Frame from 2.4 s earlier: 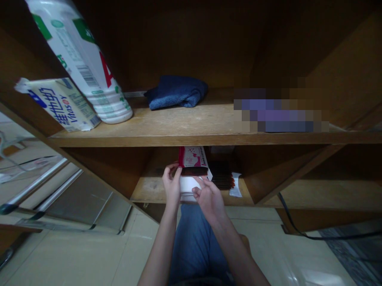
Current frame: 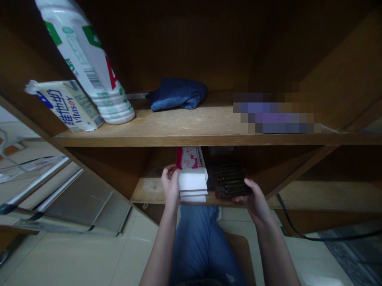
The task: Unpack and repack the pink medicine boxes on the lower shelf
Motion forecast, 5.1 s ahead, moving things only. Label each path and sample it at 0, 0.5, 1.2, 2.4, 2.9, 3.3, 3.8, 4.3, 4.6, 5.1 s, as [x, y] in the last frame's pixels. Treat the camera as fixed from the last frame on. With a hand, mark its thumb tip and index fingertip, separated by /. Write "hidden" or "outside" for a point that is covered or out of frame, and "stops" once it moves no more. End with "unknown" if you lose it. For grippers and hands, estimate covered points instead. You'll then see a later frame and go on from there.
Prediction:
bunch of brown ampoule strips: [231, 180] [223, 176] [219, 173] stops
folded white paper leaflet: hidden hidden hidden hidden hidden hidden [190, 177] [242, 170] [239, 179] [237, 183]
right hand: [241, 179]/[237, 179] [230, 168]/[231, 169] [224, 166]/[228, 162] [183, 179]/[183, 177] [188, 178]/[182, 174] [189, 179]/[183, 175] [201, 178]/[193, 178] [257, 189]/[258, 186] [241, 194]/[241, 191] [238, 195]/[238, 190]

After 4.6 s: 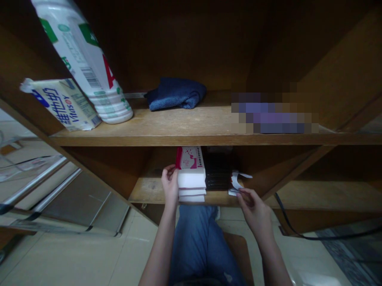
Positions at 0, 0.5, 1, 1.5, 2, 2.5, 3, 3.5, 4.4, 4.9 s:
pink and white medicine box: [192, 191] [192, 191] [192, 191] [189, 188] [186, 179] [188, 177] [188, 177] [188, 177] hidden hidden
bunch of brown ampoule strips: [218, 172] [218, 172] [218, 172] [218, 172] [218, 172] [218, 172] [216, 171] [216, 171] [208, 180] [209, 206]
left hand: [178, 169]/[175, 166] [173, 169]/[173, 168] [170, 172]/[172, 171] [171, 173]/[175, 173] [171, 172]/[174, 170] [184, 175]/[184, 170] [212, 187]/[205, 172] [213, 184]/[203, 171] [206, 190]/[198, 175] [201, 203]/[199, 193]
right hand: [240, 194]/[240, 191] [236, 195]/[236, 190] [200, 213]/[199, 198] [191, 207]/[190, 193] [186, 195]/[185, 184] [209, 186]/[207, 180] [227, 169]/[229, 163] [226, 167]/[229, 162] [214, 192]/[224, 177] [218, 194]/[214, 179]

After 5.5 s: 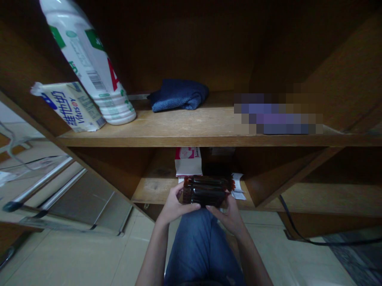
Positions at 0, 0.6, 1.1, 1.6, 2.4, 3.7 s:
bunch of brown ampoule strips: [205, 192] [200, 185] [202, 186] [204, 194] [203, 191] [213, 206]
folded white paper leaflet: [237, 183] [237, 183] [237, 183] [237, 183] [236, 182] [218, 181]
left hand: [199, 205]/[196, 185] [197, 190]/[197, 183] [199, 197]/[197, 181] [197, 210]/[194, 184] [202, 198]/[199, 187] [207, 211]/[206, 197]
right hand: [207, 204]/[211, 183] [205, 194]/[203, 183] [205, 200]/[206, 183] [207, 207]/[208, 186] [239, 188]/[238, 178] [225, 190]/[227, 181]

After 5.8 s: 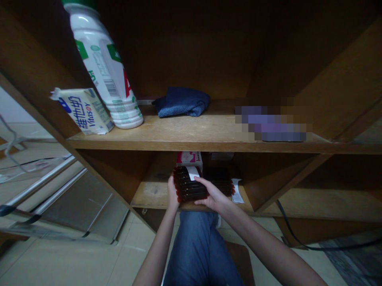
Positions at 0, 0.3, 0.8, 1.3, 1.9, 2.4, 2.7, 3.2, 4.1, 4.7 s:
bunch of brown ampoule strips: [190, 184] [194, 182] [195, 181] [196, 180] [195, 181] [190, 178] [190, 177] [188, 171] [186, 169] [191, 167]
folded white paper leaflet: [192, 172] [196, 170] [195, 165] [195, 165] [196, 166] [193, 167] [193, 167] hidden hidden hidden
left hand: [178, 177]/[179, 174] [182, 179]/[177, 170] [182, 182]/[184, 174] [184, 183]/[186, 174] [180, 180]/[172, 176] [181, 179]/[174, 175] [180, 179]/[173, 174] [183, 182]/[173, 172] [180, 180]/[172, 169] [179, 173]/[175, 167]
right hand: [194, 178]/[190, 181] [198, 176]/[195, 178] [200, 175]/[196, 177] [202, 175]/[199, 177] [200, 175]/[197, 176] [197, 173]/[193, 172] [197, 174]/[193, 172] [193, 175]/[192, 172] [193, 175]/[197, 179] [202, 175]/[203, 179]

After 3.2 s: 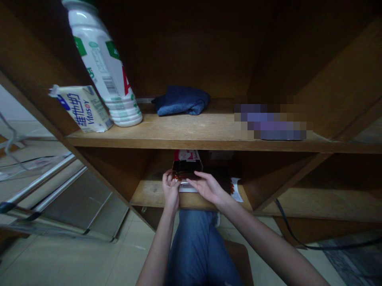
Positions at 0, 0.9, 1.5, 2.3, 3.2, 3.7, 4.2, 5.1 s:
pink and white medicine box: [187, 156] [186, 160] [190, 160] [191, 160] [190, 161] [191, 160] [190, 160] [156, 182]
bunch of brown ampoule strips: [187, 170] [186, 168] [191, 166] [191, 155] [190, 167] hidden hidden hidden
left hand: [182, 180]/[172, 171] [179, 179]/[172, 168] [178, 171]/[175, 165] [175, 157]/[177, 153] [186, 179]/[182, 171] [184, 165]/[179, 157] [185, 161]/[180, 157] [146, 186]/[144, 182]
right hand: [193, 173]/[191, 171] [192, 174]/[197, 178] [202, 174]/[203, 178] [208, 152]/[204, 154] [198, 177]/[198, 168] [201, 168]/[202, 166] [198, 164]/[202, 165] [161, 206]/[168, 184]

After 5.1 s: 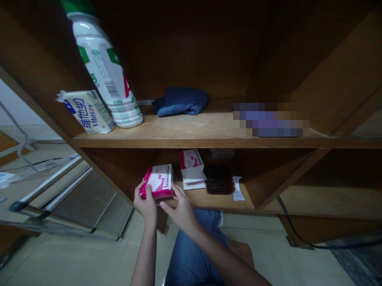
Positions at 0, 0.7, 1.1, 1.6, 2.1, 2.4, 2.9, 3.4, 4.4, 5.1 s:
pink and white medicine box: [158, 181] [164, 184] [165, 185] [169, 183] stops
bunch of brown ampoule strips: [219, 179] [219, 179] [219, 179] [219, 179] [219, 179] [218, 178] [217, 177] [217, 175] [212, 180] [213, 185]
left hand: [147, 185]/[146, 181] [158, 189]/[155, 185] [158, 189]/[154, 182] [161, 188]/[156, 180] [202, 192]/[203, 180] [208, 199]/[208, 181] [211, 198]/[206, 181] [207, 188]/[202, 177] [206, 194]/[197, 175] [202, 195]/[198, 177]
right hand: [162, 204]/[169, 183] [181, 202]/[185, 187] [173, 205]/[177, 189] [199, 191]/[196, 184] [229, 185]/[232, 179] [227, 184]/[230, 179] [228, 181]/[232, 180] unknown

